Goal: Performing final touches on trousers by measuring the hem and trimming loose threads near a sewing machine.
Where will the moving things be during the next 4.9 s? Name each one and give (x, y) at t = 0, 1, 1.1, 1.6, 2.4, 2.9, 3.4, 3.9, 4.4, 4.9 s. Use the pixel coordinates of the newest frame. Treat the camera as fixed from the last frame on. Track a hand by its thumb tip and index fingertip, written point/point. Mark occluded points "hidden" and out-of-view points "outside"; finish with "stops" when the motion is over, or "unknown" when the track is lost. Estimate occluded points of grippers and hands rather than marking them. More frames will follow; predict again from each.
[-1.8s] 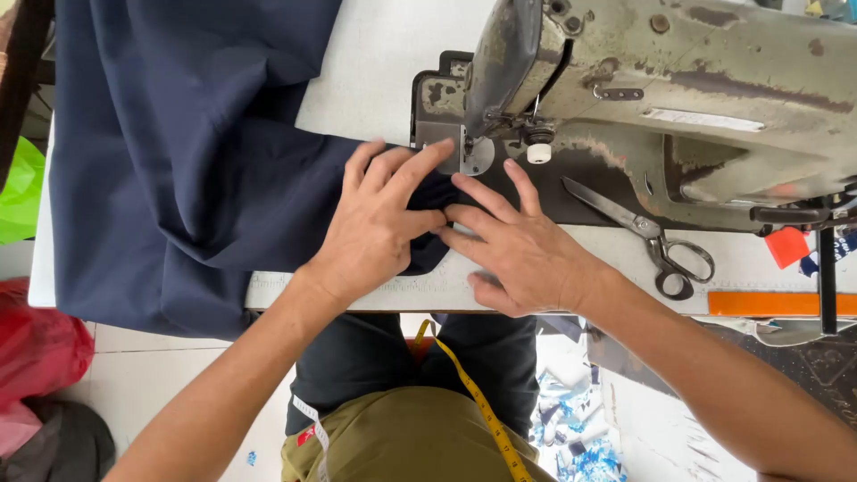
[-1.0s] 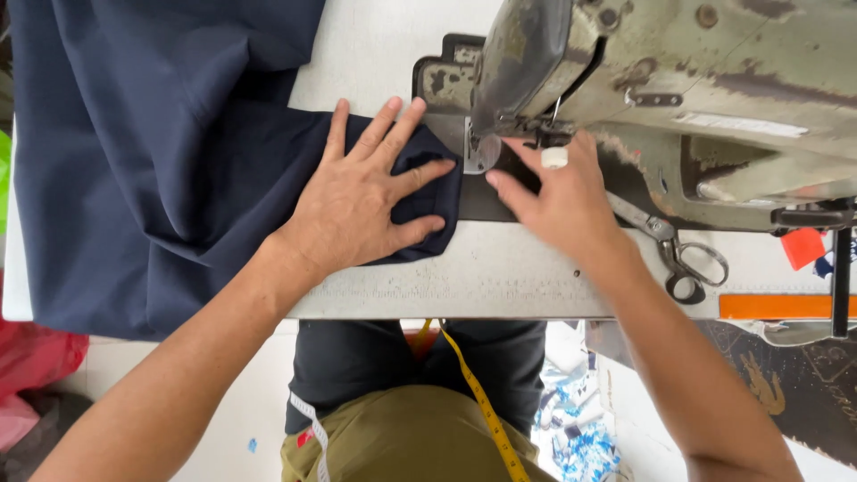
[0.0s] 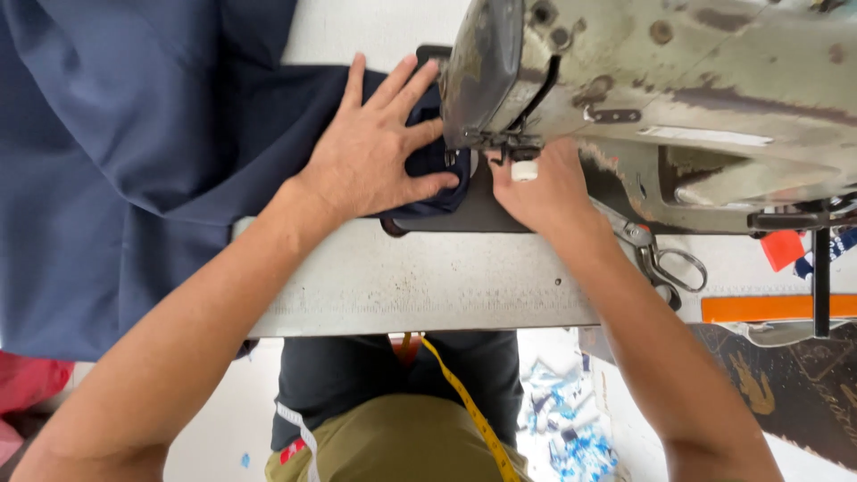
navy blue trousers: (161, 147) (142, 179) (143, 185) (158, 148) (151, 154) (159, 149) (167, 157) (164, 164) (165, 161) (157, 179)
left hand: (454, 181)/(444, 125) (424, 219)/(418, 227) (417, 257)/(410, 237) (157, 111)/(152, 110) (413, 230)/(410, 200) (414, 223)/(406, 225) (431, 232)/(419, 230) (436, 244)/(424, 238) (438, 250)/(428, 250) (453, 255)/(432, 243)
right hand: (494, 152)/(493, 148) (443, 262)/(460, 206) (423, 251)/(441, 247) (438, 267)/(438, 263) (442, 206)/(429, 205) (435, 212)/(442, 211) (439, 222)/(451, 216) (453, 228)/(466, 215) (456, 235)/(460, 229) (455, 231)/(436, 218)

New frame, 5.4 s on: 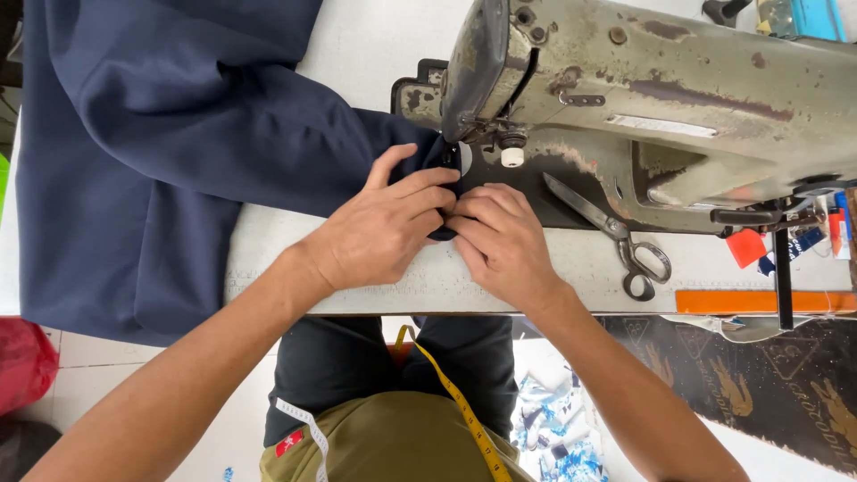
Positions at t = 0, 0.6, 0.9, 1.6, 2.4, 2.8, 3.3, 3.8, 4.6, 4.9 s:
navy blue trousers: (185, 147) (202, 125) (189, 128) (175, 128) (178, 141) (180, 142) (184, 154) (186, 143) (188, 133) (182, 128)
left hand: (443, 230)/(432, 224) (430, 208)/(428, 186) (433, 202)/(435, 173) (378, 183)/(401, 178) (411, 209)/(420, 194) (419, 215)/(403, 217) (451, 224)/(437, 232) (442, 233)/(429, 231) (435, 196)/(432, 168) (278, 142)/(301, 78)
right hand: (452, 226)/(447, 225) (456, 201)/(449, 196) (453, 195)/(447, 182) (411, 263)/(406, 230) (440, 197)/(446, 201) (440, 196)/(454, 197) (455, 219)/(438, 201) (458, 223)/(452, 224) (461, 181)/(454, 179) (415, 210)/(424, 163)

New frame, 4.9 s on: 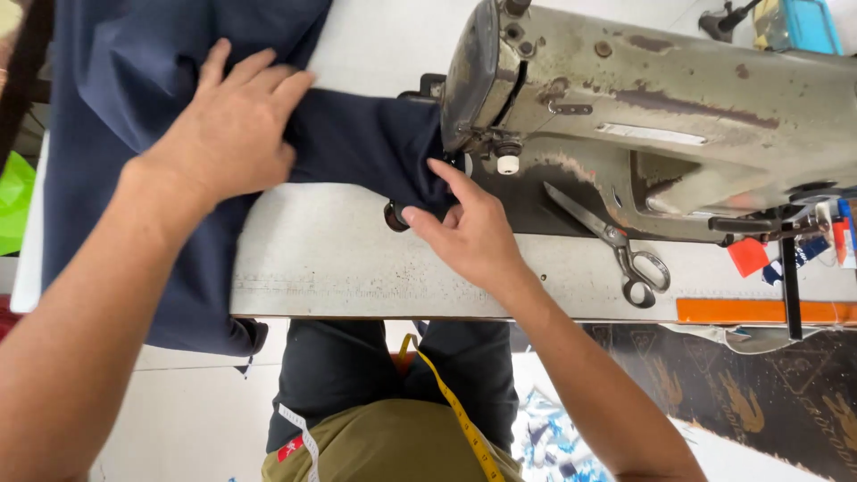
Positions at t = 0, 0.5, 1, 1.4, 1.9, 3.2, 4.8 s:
navy blue trousers: (194, 134) (197, 139) (193, 145) (196, 146) (197, 145) (204, 149) (211, 125)
left hand: (284, 148)/(307, 88) (408, 205)/(415, 209) (400, 218)/(401, 207) (416, 230)/(411, 226) (420, 224)/(407, 218) (442, 243)/(429, 222) (431, 145)/(427, 137)
right hand: (414, 213)/(423, 169) (408, 269)/(396, 232) (429, 207)/(418, 186) (430, 206)/(429, 203) (418, 206)/(427, 207) (450, 240)/(450, 238) (815, 168)/(826, 163)

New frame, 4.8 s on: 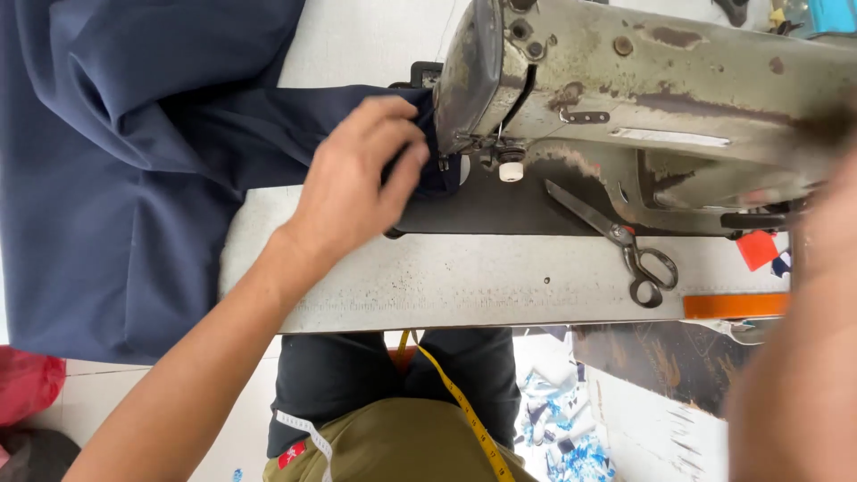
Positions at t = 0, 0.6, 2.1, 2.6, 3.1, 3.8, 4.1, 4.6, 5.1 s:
navy blue trousers: (174, 147) (166, 146) (171, 165) (166, 169) (173, 169) (163, 152) (162, 153) (169, 164) (161, 163)
left hand: (423, 156)/(419, 146) (402, 142)/(391, 148) (434, 221)/(421, 227) (416, 234)/(403, 225) (439, 248)/(434, 212) (432, 204)/(422, 182) (426, 209)/(414, 224) (437, 234)/(424, 206) (432, 249)/(422, 220)
right hand: (839, 174)/(852, 168) (702, 254)/(676, 226) (449, 203)/(440, 210) (448, 214)/(431, 201) (447, 251)/(447, 248) (449, 206)/(451, 208) (450, 216)/(453, 214) (446, 233)/(448, 230) (450, 234)/(451, 230)

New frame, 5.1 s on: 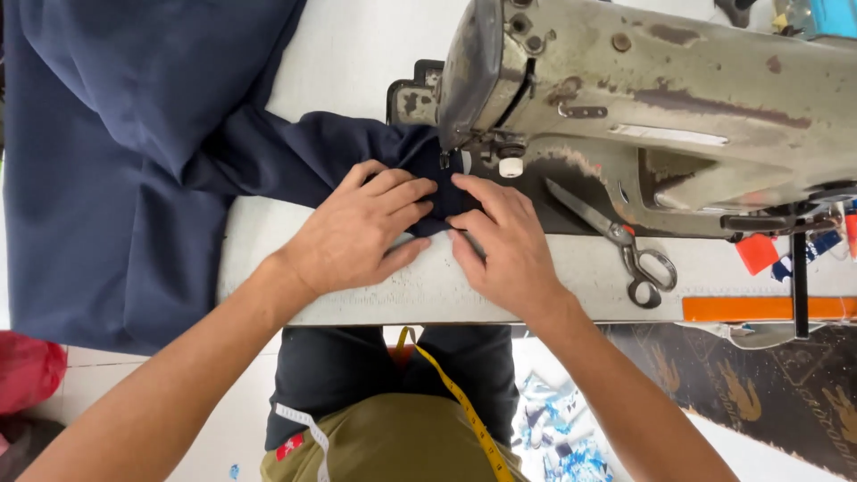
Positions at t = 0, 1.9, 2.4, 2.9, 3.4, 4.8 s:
navy blue trousers: (167, 154) (168, 134) (138, 149) (124, 219) (130, 258) (136, 236)
metal tailor's scissors: (623, 236) (623, 236) (623, 236) (608, 234) (476, 312) (433, 318)
left hand: (432, 244)/(423, 215) (401, 151)/(383, 161) (296, 161)/(300, 182) (330, 302)/(347, 304) (346, 336)/(339, 326) (325, 343)/(310, 369)

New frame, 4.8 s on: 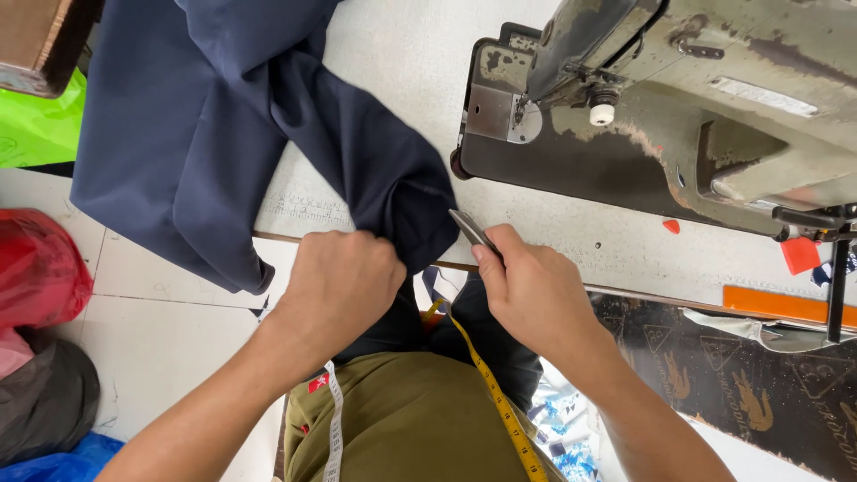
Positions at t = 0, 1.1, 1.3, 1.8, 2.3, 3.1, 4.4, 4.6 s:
navy blue trousers: (241, 127) (248, 132) (249, 131) (251, 135) (255, 134) (256, 41) (248, 51) (240, 34)
metal tailor's scissors: (493, 253) (501, 280) (502, 279) (503, 280) (492, 271) (648, 211) stops
left hand: (388, 262)/(372, 283) (455, 227)/(448, 233) (440, 225)/(435, 236) (456, 207)/(457, 218) (431, 236)/(435, 246) (229, 311)/(190, 238) (118, 234)/(140, 245) (130, 229)/(107, 286)
right hand: (479, 250)/(487, 262) (489, 284)/(491, 294) (493, 283)/(492, 292) (492, 286)/(494, 293) (489, 271)/(489, 277) (598, 185)/(600, 159) (305, 229)/(308, 226) (288, 296)/(290, 279)

